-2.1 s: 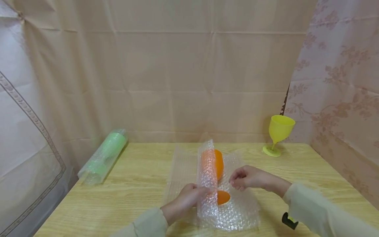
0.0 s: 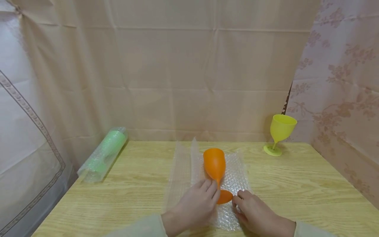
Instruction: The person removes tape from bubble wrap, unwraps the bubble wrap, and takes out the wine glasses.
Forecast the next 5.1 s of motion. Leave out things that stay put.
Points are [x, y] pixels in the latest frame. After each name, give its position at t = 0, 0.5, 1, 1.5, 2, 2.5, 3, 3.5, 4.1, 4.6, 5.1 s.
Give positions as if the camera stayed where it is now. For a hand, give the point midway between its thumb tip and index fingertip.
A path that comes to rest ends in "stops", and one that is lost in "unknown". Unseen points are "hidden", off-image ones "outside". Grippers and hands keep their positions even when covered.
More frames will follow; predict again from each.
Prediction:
orange plastic wine glass: [216, 171] [216, 171] [216, 171] [216, 171] [216, 171] [216, 171] [216, 171] [216, 171] [201, 169] stops
left hand: [215, 196] [198, 206] [189, 208] stops
right hand: [235, 210] [235, 211] [234, 211] [234, 211] [235, 210] [236, 208] [233, 193] [219, 173] [210, 157] [206, 153] [205, 151]

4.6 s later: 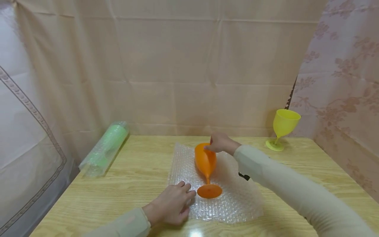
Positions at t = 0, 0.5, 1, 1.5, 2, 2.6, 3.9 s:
right hand: [209, 148] [207, 146] [206, 147] [204, 147] [201, 149] [199, 148] [206, 151]

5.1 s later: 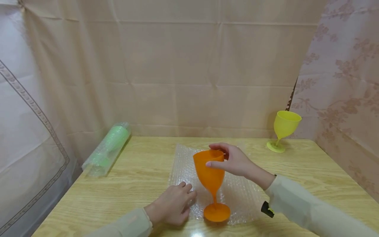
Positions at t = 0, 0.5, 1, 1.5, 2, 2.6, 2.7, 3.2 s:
orange plastic wine glass: [211, 179] [215, 184] [218, 188] [221, 188] [234, 176] [252, 156] [256, 151] [268, 142]
right hand: [209, 154] [214, 162] [217, 170] [220, 172] [234, 160] [254, 141] [257, 137] [269, 128]

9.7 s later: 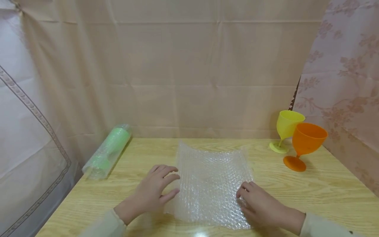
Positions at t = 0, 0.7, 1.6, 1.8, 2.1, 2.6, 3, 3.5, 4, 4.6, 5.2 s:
bubble-wrapped green wine glass: [108, 151] [108, 151] [109, 151] [110, 151] [111, 152] [114, 154] [121, 160] [135, 168] [138, 169] [142, 169] [149, 172]
left hand: [180, 184] [142, 160] [103, 153] [100, 151] [102, 153] [106, 156] [113, 163] [129, 174] [130, 171] [138, 169] [146, 173]

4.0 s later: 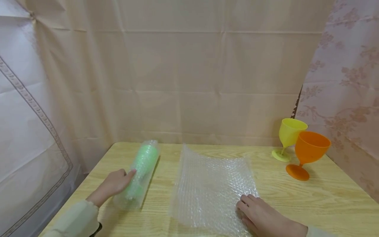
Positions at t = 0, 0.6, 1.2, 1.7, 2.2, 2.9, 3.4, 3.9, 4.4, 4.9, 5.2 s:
bubble-wrapped green wine glass: [140, 174] [144, 174] [151, 177] [154, 178] [167, 163] [197, 180] [210, 185] [216, 190] [218, 190] [221, 191] [222, 191]
left hand: [132, 176] [139, 174] [148, 178] [153, 177] [168, 163] [195, 180] [208, 186] [213, 189] [215, 191] [217, 191] [219, 191]

